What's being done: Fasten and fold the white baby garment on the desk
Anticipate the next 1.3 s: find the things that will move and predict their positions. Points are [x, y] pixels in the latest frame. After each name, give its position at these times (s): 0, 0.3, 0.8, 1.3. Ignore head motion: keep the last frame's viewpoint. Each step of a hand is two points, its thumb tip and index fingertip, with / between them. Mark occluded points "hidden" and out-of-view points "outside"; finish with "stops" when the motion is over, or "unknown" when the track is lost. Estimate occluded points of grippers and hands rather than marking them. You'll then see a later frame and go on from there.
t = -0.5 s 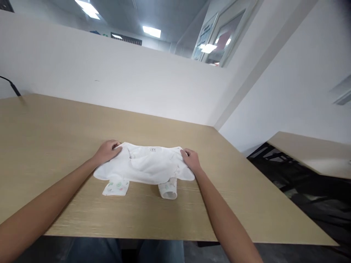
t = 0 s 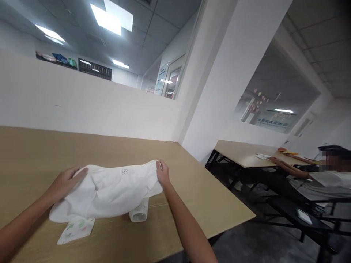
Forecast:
white baby garment: [112, 192] [116, 190] [120, 201] [120, 187]
left hand: [86, 170]/[79, 178] [73, 166]/[73, 167] [46, 146]/[50, 145] [84, 172]/[84, 174]
right hand: [158, 162]/[157, 167] [175, 159]/[171, 164] [181, 150]/[178, 154] [155, 166]/[154, 171]

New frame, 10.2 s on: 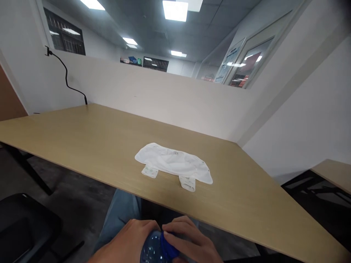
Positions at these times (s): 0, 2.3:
blue plastic bottle: [157, 249] [93, 242]
left hand: outside/[160, 245] [91, 251]/[99, 231]
right hand: outside/[165, 237] [100, 222]/[104, 225]

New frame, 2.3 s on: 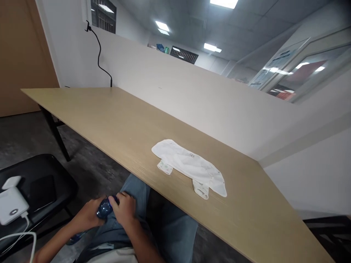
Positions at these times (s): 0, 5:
blue plastic bottle: [104, 210] [76, 256]
left hand: [102, 217]/[109, 202] [37, 189]/[30, 187]
right hand: [112, 196]/[115, 200] [151, 234]/[150, 241]

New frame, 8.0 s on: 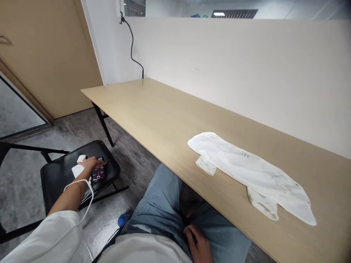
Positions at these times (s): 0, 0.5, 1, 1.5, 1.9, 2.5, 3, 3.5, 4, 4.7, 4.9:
white baby garment: [245, 169] [245, 169] [245, 169] [234, 163] [232, 162] [250, 169] [248, 167] [241, 169] [242, 162] [235, 160] [236, 159]

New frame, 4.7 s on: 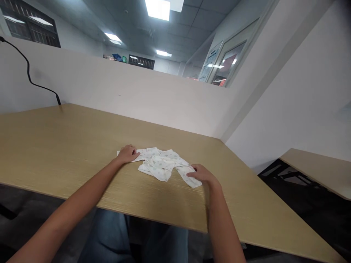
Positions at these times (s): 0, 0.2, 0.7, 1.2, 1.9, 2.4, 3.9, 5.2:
left hand: [140, 153]/[135, 155] [139, 153]/[134, 154] [138, 153]/[135, 154] [137, 153]/[135, 153] [137, 153]/[135, 154] [137, 153]/[135, 154] [141, 153]/[142, 150] [147, 179]/[150, 173]
right hand: [188, 172]/[189, 172] [195, 162]/[195, 161] [198, 164]/[195, 167] unknown

